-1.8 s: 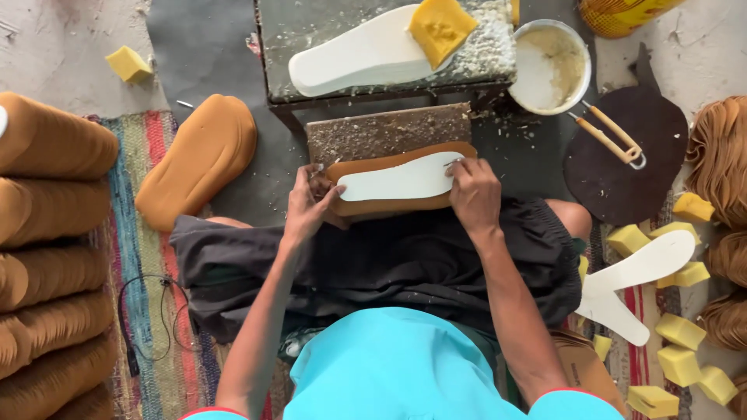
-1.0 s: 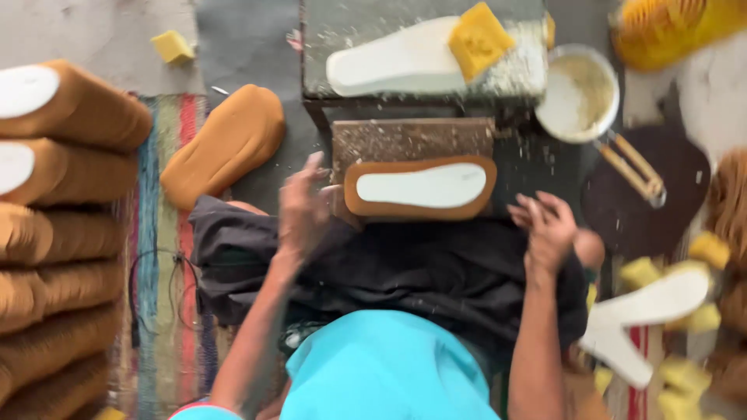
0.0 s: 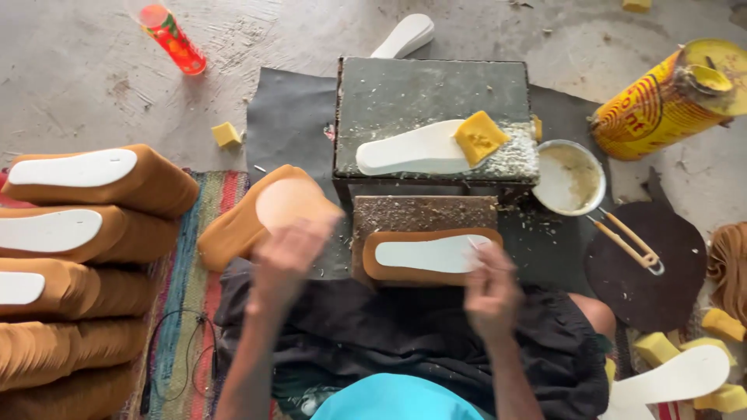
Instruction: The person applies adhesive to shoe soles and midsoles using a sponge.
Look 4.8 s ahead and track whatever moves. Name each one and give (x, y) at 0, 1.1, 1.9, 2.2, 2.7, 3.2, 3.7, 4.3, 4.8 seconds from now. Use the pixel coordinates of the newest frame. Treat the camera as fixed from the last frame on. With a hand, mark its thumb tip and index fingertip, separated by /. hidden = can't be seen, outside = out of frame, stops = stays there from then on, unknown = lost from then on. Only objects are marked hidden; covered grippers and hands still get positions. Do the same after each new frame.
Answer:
yellow glue sponge: (480, 136) (480, 136) (480, 136) (512, 132) (552, 184) (476, 136) (430, 119) (390, 126) (408, 157)
white foam midsole: (420, 148) (420, 148) (420, 148) (431, 142) (430, 145) (420, 148) (414, 146) (462, 150) (446, 149)
tan sole sheet: (296, 208) (438, 249) stops
left hand: (313, 243)/(326, 220) (361, 252)/(360, 243) (363, 202)/(356, 186) (373, 165)/(376, 158) (376, 174)/(373, 156) (375, 171)/(377, 158) (369, 166)/(377, 159) (460, 136)/(505, 103) (372, 174)/(380, 158)
right hand: (475, 267)/(484, 249) (493, 231)/(504, 221) (509, 187)/(526, 192) (511, 150)/(526, 130) (568, 193)/(563, 176) (477, 158)/(472, 129) (456, 139)/(437, 125) (396, 170)/(405, 150) (419, 185)/(415, 151)

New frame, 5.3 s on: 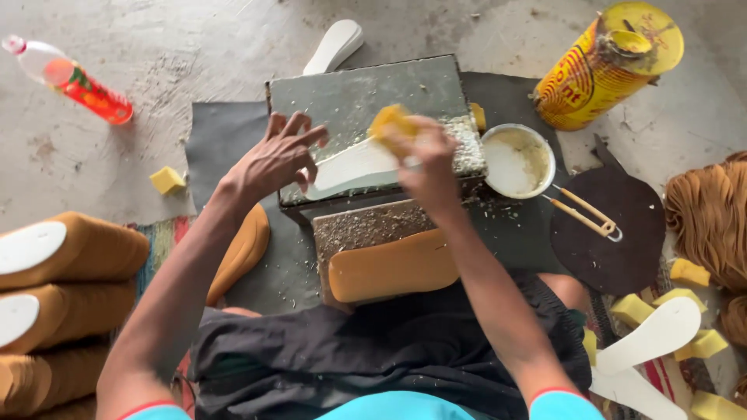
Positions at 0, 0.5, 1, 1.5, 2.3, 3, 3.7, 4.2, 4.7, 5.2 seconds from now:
yellow glue sponge: (394, 129) (410, 123) stops
white foam midsole: (362, 165) (311, 168) (330, 261) (394, 254) (389, 250) (389, 253) (395, 255) stops
tan sole sheet: (240, 250) (240, 250) (240, 250) (240, 250) (240, 250) (240, 250) (240, 250) (189, 252) (213, 275) (358, 310)
left hand: (312, 194)/(309, 187) (234, 199)/(234, 189) (242, 282)/(245, 271) (328, 264)/(310, 244) (337, 259)/(321, 248) (336, 270)/(339, 242) (162, 289)/(142, 304) (167, 290)/(155, 304) (209, 281)/(219, 249) (278, 318)/(277, 304)
right hand: (400, 157)/(388, 131) (402, 152)/(413, 121) (395, 223)/(395, 200) (453, 233)/(462, 220) (437, 233)/(446, 233) (428, 284)/(396, 248) (393, 376)/(379, 361) (471, 310)/(473, 312) (461, 272)/(470, 271) (413, 318)/(413, 303)

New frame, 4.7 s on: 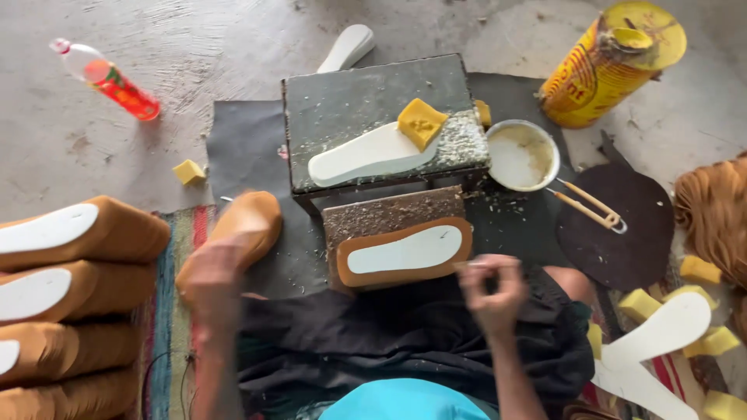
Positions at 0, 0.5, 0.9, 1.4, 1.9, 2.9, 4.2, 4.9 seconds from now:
yellow glue sponge: (421, 123) (421, 123) (421, 123) (421, 123) (421, 123) (527, 170) (472, 107) (402, 157)
white foam midsole: (369, 154) (369, 154) (369, 154) (369, 154) (369, 154) (388, 150) (392, 144) (385, 149)
tan sole sheet: (239, 231) (367, 299) (411, 235) (406, 245) stops
left hand: (233, 265)/(243, 236) (294, 303)/(294, 289) (343, 245)/(339, 237) (344, 253)/(337, 247) (350, 194)/(338, 171) (338, 186)/(338, 160) (349, 146)/(348, 144) (329, 183)/(341, 157)
right hand: (471, 266)/(480, 266) (424, 312)/(425, 297) (463, 220)/(469, 212) (464, 230)/(478, 223) (476, 176)/(497, 170) (538, 178)/(537, 166) (463, 122)/(456, 106) (397, 184)/(395, 153)

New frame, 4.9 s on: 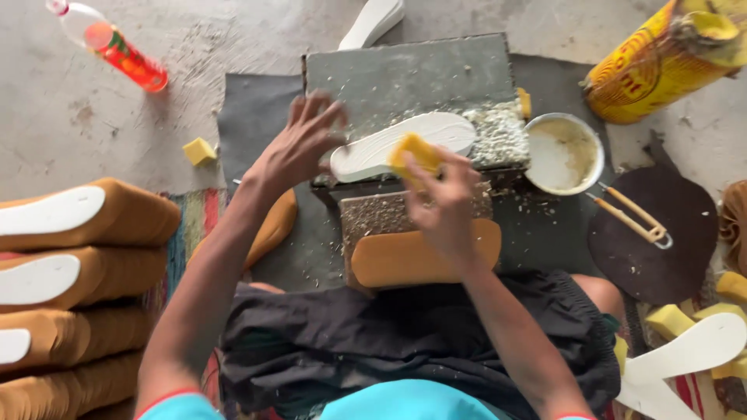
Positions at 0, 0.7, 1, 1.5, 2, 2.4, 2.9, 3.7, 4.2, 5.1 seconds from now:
yellow glue sponge: (414, 159) (441, 116) (439, 123) stops
white foam midsole: (394, 145) (326, 147) (345, 218) (435, 241) (413, 244) (415, 243) (418, 245) (419, 248) (419, 248) hidden
tan sole sheet: (266, 230) (266, 230) (266, 230) (266, 230) (266, 230) (266, 230) (266, 230) (230, 227) (232, 222) (424, 236)
left hand: (333, 179)/(346, 151) (252, 174)/(249, 164) (252, 239)/(252, 225) (371, 249)/(351, 222) (357, 250)/(340, 231) (364, 251)/(346, 232) (359, 255)/(367, 228) (206, 270)/(195, 274) (199, 262)/(181, 270) (344, 254)/(333, 240)
right hand: (407, 187)/(407, 154) (436, 141)/(452, 109) (431, 177)/(440, 150) (505, 227)/(523, 213) (465, 231)/(484, 226) (475, 260)/(441, 228) (468, 266)/(428, 236) (390, 370)/(381, 364) (388, 357)/(378, 350) (492, 222)/(494, 215)

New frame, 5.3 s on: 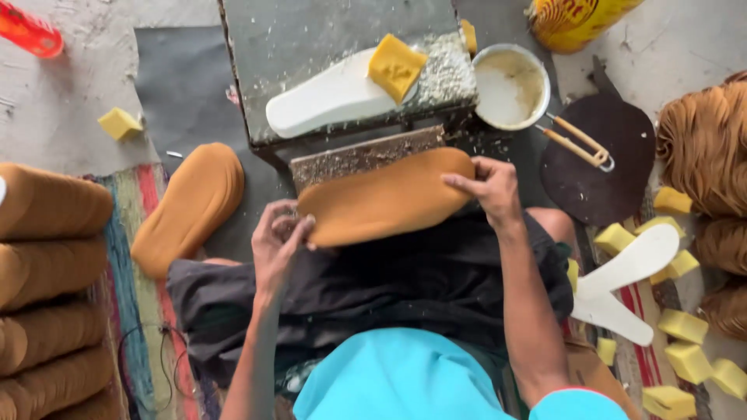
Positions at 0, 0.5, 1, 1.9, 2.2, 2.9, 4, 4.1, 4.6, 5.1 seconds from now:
yellow glue sponge: (396, 66) (396, 66) (399, 69) (398, 64) (426, 56) (353, 81) (481, 58) (474, 57) (393, 45) (393, 45)
white foam midsole: (334, 96) (334, 96) (335, 98) (343, 93) (339, 85) (323, 109) (355, 89) (353, 92) (279, 149) (380, 231)
left hand: (309, 221)/(298, 204) (309, 223)/(298, 214) (288, 140)/(287, 121) (279, 132)/(282, 129) (273, 127)/(278, 125) (381, 44)/(392, 1) (281, 129)/(284, 117) (283, 128)/(280, 121) (195, 204)/(190, 185) (302, 249)/(271, 219)
right hand: (448, 176)/(454, 170) (459, 184)/(473, 175) (401, 95)/(422, 60) (397, 91)/(395, 65) (445, 70)/(419, 59) (363, 106)/(363, 75) (479, 71)/(494, 44) (471, 70)/(489, 45) (379, 122)/(393, 83) (444, 214)/(452, 198)

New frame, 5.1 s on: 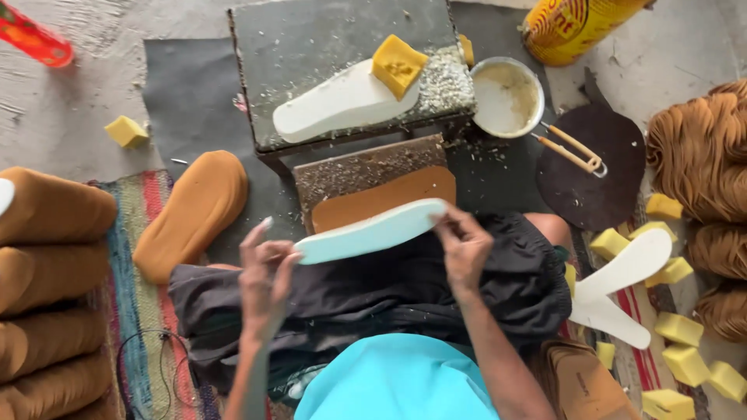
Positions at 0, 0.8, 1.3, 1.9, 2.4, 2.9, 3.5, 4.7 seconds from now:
white foam midsole: (371, 233) (375, 209) (378, 208) (357, 203) (357, 203) (357, 203) (357, 203) hidden
tan sole sheet: (190, 216) (190, 216) (190, 216) (190, 216) (190, 216) (15, 226) (55, 222) (370, 214)
left hand: (296, 252)/(266, 222) (320, 224)/(296, 208) (323, 223)/(298, 210) (313, 219)/(289, 181) (119, 232)/(107, 246) (129, 241)/(122, 253) (162, 239)/(153, 198) (302, 232)/(297, 222)
right hand: (433, 218)/(440, 203) (430, 193)/(428, 188) (418, 235)/(388, 204) (418, 227)/(409, 199) unknown

